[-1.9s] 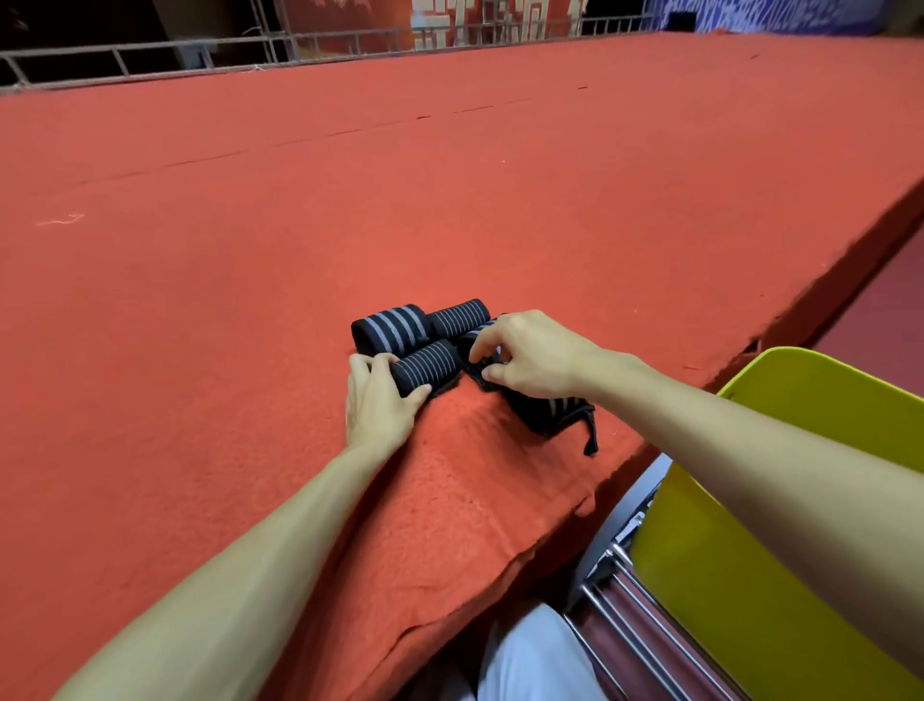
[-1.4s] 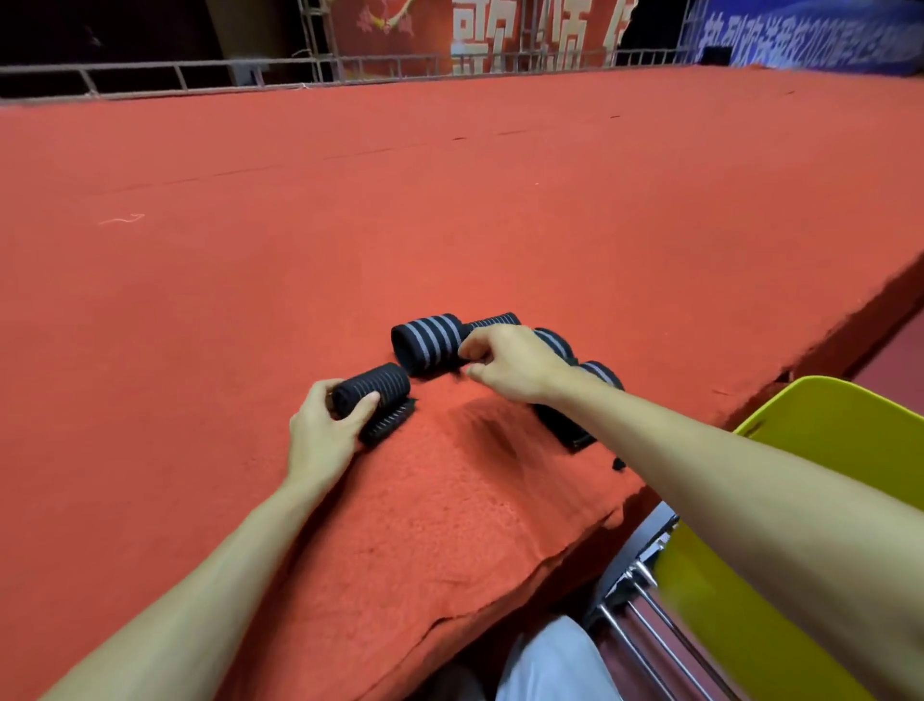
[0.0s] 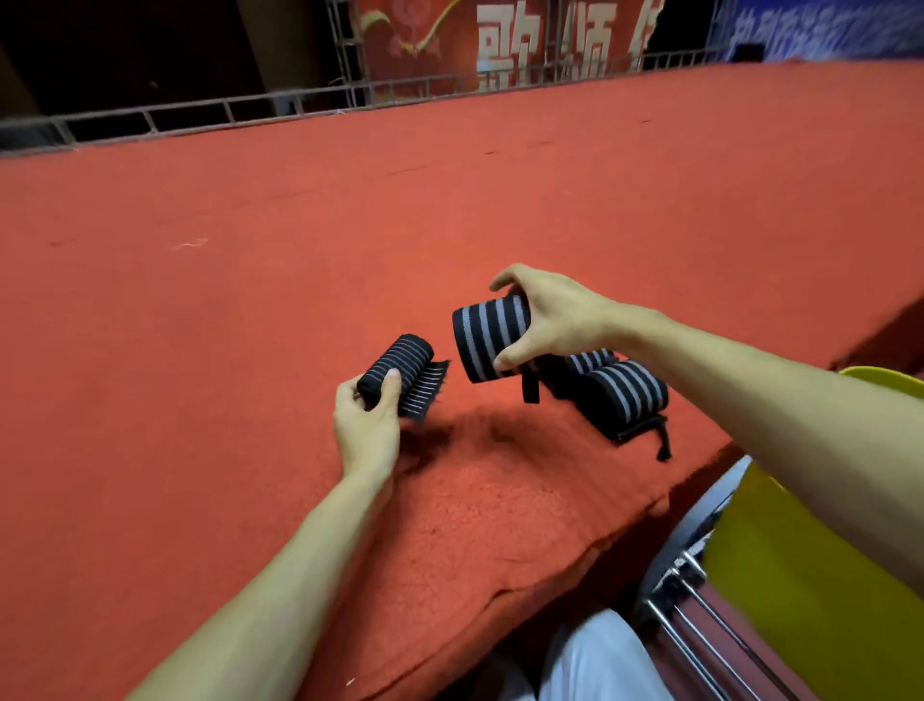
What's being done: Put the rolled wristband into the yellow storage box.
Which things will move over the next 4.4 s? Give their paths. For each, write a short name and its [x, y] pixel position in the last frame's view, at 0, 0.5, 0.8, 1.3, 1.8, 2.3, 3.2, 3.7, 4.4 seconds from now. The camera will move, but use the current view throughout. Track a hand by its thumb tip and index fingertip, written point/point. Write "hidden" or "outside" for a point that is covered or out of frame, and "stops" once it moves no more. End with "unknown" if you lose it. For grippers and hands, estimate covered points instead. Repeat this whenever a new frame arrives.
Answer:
black rolled wristband with thin stripes: [397, 370] [665, 343] [896, 400] outside outside outside outside outside outside
black rolled wristband with wide grey stripes: [492, 338] [852, 306] outside outside outside stops
left hand: [390, 370]/[379, 376] [671, 373]/[641, 370] [868, 407]/[812, 381] outside outside outside outside [895, 427]/outside [592, 397]/[564, 398]
right hand: [495, 363]/[491, 293] [852, 303]/[852, 266] outside outside outside outside outside outside [659, 355]/[642, 353]

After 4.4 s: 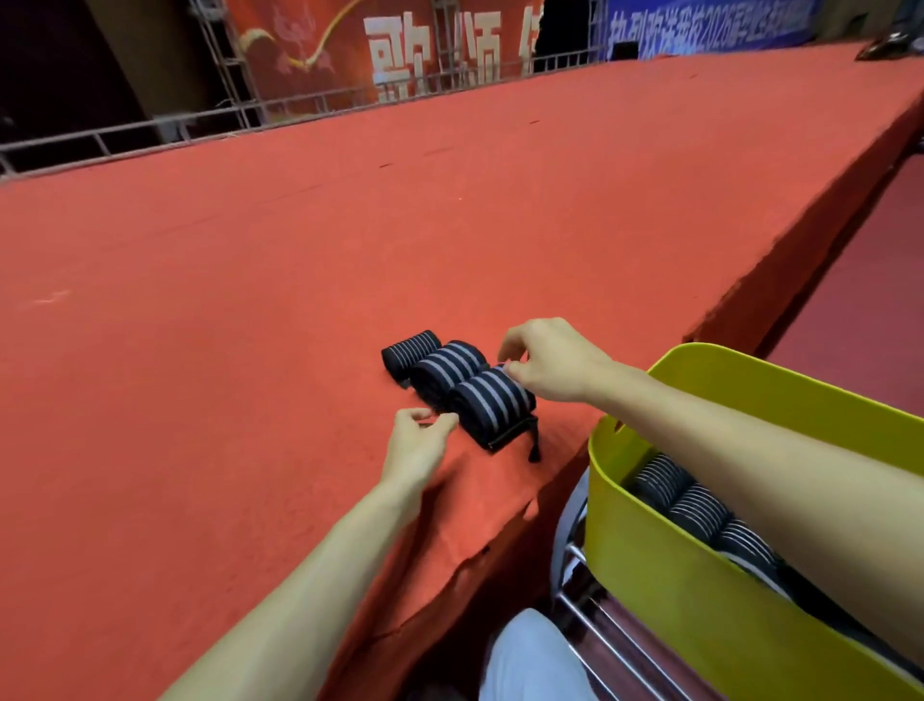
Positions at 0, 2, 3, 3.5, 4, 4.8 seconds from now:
black rolled wristband with wide grey stripes: [448, 370] hidden [764, 461] [684, 468] [693, 469] [693, 469]
black rolled wristband with wide grey stripes: [491, 402] hidden [692, 350] [648, 354] [695, 373] [822, 526]

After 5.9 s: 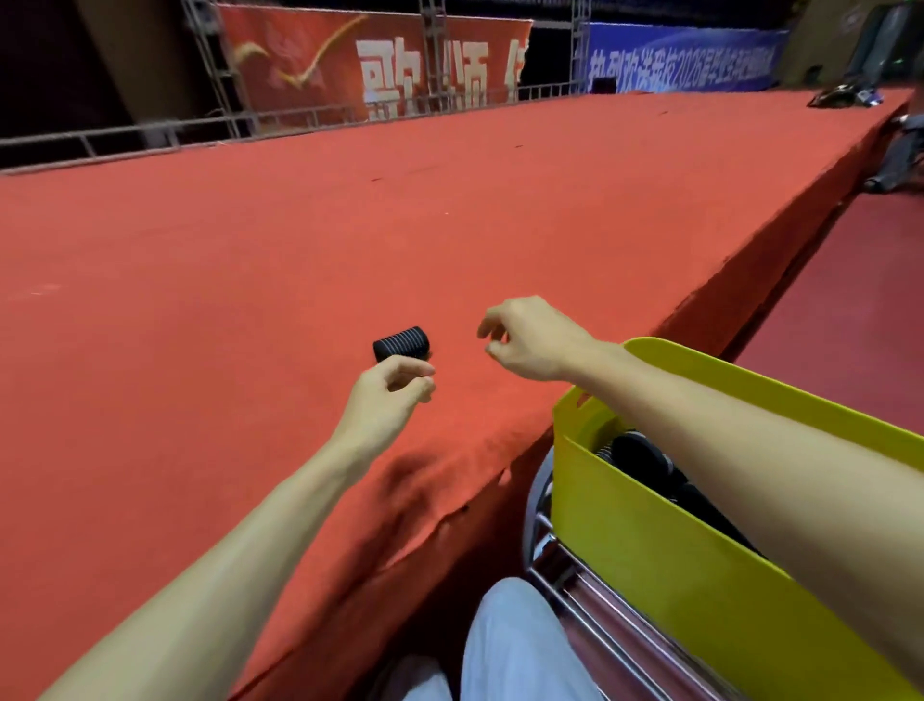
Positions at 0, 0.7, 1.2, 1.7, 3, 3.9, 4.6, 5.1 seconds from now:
black rolled wristband with thin stripes: [401, 345] [404, 348] [420, 347] [511, 363] [656, 497] hidden hidden hidden
left hand: [425, 383]/[435, 375] [403, 353]/[390, 335] [415, 353]/[408, 336] [516, 387]/[490, 347] [651, 414]/[667, 428] outside outside outside
right hand: [493, 341]/[483, 336] [456, 360]/[449, 360] [440, 318]/[441, 306] [529, 350]/[517, 323] [665, 490]/[654, 464] outside outside outside

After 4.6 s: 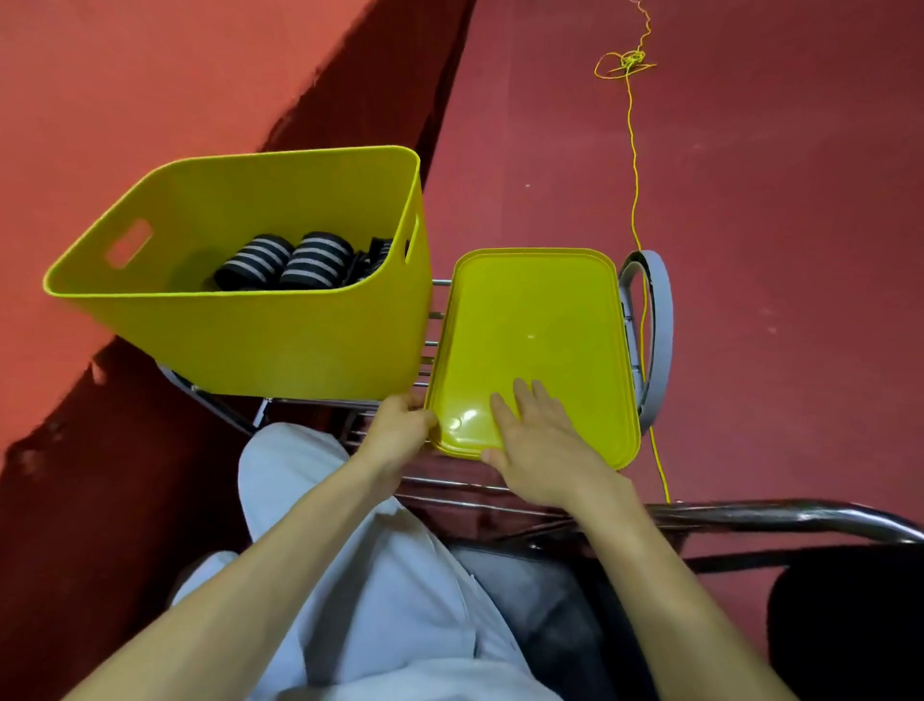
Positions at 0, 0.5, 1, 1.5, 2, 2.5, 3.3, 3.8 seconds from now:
yellow plastic box lid: [534, 351] [538, 262] outside [224, 172] [242, 223] [250, 220] [238, 217] [253, 213]
left hand: [430, 428]/[453, 417] [469, 265]/[489, 254] [314, 153]/[328, 123] [32, 185]/[35, 202] [80, 272]/[46, 279] [54, 256]/[79, 282] [47, 268]/[82, 272] [62, 251]/[82, 261]
right hand: [478, 454]/[496, 386] [528, 377]/[536, 286] [500, 136]/[530, 104] [400, 150]/[427, 120] [376, 204]/[398, 166] [382, 213]/[410, 180] [364, 229]/[369, 211] [399, 223]/[388, 218]

